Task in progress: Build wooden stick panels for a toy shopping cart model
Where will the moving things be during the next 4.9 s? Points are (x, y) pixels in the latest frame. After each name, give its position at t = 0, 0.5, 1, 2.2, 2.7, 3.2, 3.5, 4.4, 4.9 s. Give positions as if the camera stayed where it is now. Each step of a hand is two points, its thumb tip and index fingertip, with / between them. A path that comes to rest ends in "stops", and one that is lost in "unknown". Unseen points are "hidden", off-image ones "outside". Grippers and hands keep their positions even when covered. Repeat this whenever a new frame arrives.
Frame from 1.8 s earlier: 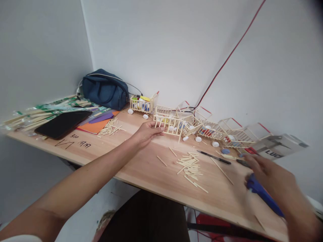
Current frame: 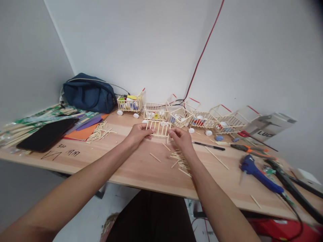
left hand: (158, 130)/(154, 130) (158, 129)/(155, 130) (156, 128)/(154, 128) (158, 131)/(155, 130) (158, 131)/(154, 131) (157, 129)/(153, 130) (157, 128)/(154, 129) (155, 128)/(152, 126) (152, 127)/(151, 129)
right hand: (169, 130)/(169, 135) (169, 131)/(168, 135) (181, 126)/(176, 129) (170, 131)/(170, 135) (168, 131)/(169, 135) (167, 132)/(168, 135) (168, 132)/(169, 135) (173, 130)/(173, 132) (171, 131)/(172, 134)

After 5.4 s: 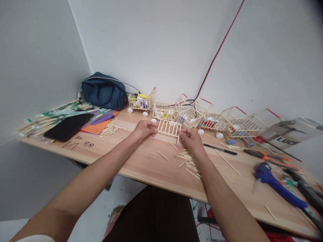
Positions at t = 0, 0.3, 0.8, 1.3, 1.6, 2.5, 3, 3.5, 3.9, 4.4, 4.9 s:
left hand: (160, 131)/(158, 127) (158, 128)/(155, 125) (157, 133)/(156, 129) (154, 134)/(156, 131) (153, 132)/(155, 129) (154, 132)/(156, 133) (156, 133)/(157, 134) (153, 127)/(156, 128) (151, 120)/(154, 121) (149, 116)/(147, 118) (148, 118)/(145, 118)
right hand: (179, 131)/(179, 133) (178, 131)/(178, 133) (176, 135)/(177, 133) (176, 136)/(176, 134) (176, 136)/(176, 133) (176, 136)/(175, 134) (179, 136)/(177, 136) (186, 132)/(183, 133) (195, 128)/(191, 128) (193, 129)/(189, 130) (205, 125)/(200, 125)

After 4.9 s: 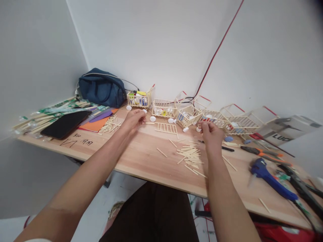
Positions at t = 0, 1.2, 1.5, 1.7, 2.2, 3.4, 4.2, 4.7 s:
medium wooden stick: hidden (305, 151) (316, 164) (215, 179) (205, 171) (183, 135) (180, 132) (177, 130)
left hand: (147, 115)/(145, 116) (139, 106)/(142, 105) (140, 105)/(142, 108) (142, 107)/(142, 111) (141, 119)/(141, 116) (188, 138)/(182, 140) (183, 136)/(179, 137) (180, 132)/(176, 131)
right hand: (204, 122)/(199, 123) (302, 157)/(289, 152) (296, 164)/(285, 168) (209, 181)/(205, 173) (201, 173)/(195, 167) (252, 156)/(242, 149) (237, 145)/(233, 142) (240, 150)/(233, 148)

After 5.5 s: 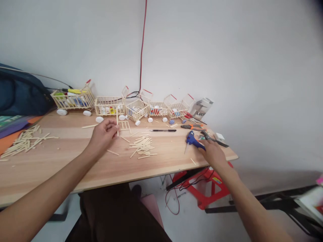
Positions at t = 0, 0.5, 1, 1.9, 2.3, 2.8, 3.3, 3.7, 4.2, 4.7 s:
blue hot glue gun: (194, 141) (229, 127) (191, 139) (187, 140) stops
medium wooden stick: (117, 122) (116, 121) (112, 120) (113, 121) (108, 118) (94, 113) (120, 118) (126, 121) (141, 112) (133, 117)
short wooden stick: (113, 153) (113, 153) (113, 153) (113, 153) (113, 153) (113, 153) (113, 153) (113, 153) (114, 154) (123, 148)
left hand: (121, 127)/(118, 125) (119, 125)/(116, 125) (116, 123)/(113, 123) (116, 125)/(115, 125) (111, 121)/(109, 121) (99, 113)/(97, 117) (118, 121)/(115, 131) (124, 128)/(118, 137) (108, 149)/(111, 151) (117, 146)/(120, 148)
right hand: (201, 148)/(200, 142) (230, 137)/(227, 136) (196, 144)/(195, 142) (178, 133)/(173, 131) (167, 133)/(162, 132) (178, 107)/(175, 106) (118, 118)/(115, 125) (125, 114)/(126, 119) (145, 105)/(146, 108) (136, 111)/(137, 112)

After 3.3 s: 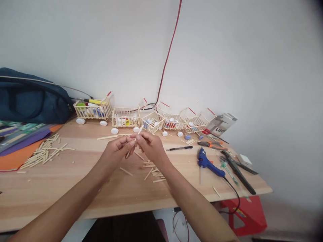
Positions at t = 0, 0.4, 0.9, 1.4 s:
medium wooden stick: (138, 135) (143, 137) (160, 129) (150, 133)
short wooden stick: (126, 171) (126, 171) (128, 174) (137, 166)
left hand: (136, 140)/(132, 150) (141, 147)/(134, 155) (122, 167)/(124, 170) (132, 164)/(134, 167)
right hand: (137, 136)/(132, 142) (143, 131)/(142, 135) (166, 123)/(165, 124) (155, 128)/(155, 128)

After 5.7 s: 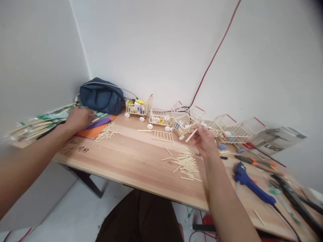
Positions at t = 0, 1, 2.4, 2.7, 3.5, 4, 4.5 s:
medium wooden stick: (192, 135) (174, 139) (150, 155) (154, 150) hidden hidden hidden
long wooden chopstick: hidden (103, 95) (141, 137) (143, 143) (203, 143) (194, 150) (193, 156)
clear and green chopstick wrapper: hidden (104, 108) (142, 142) (143, 148) hidden hidden hidden
right hand: (199, 126)/(196, 128) (165, 137)/(161, 141) (146, 157)/(147, 162) (149, 153)/(154, 159) (217, 124)/(215, 133) (206, 124)/(204, 131) (199, 124)/(196, 132)

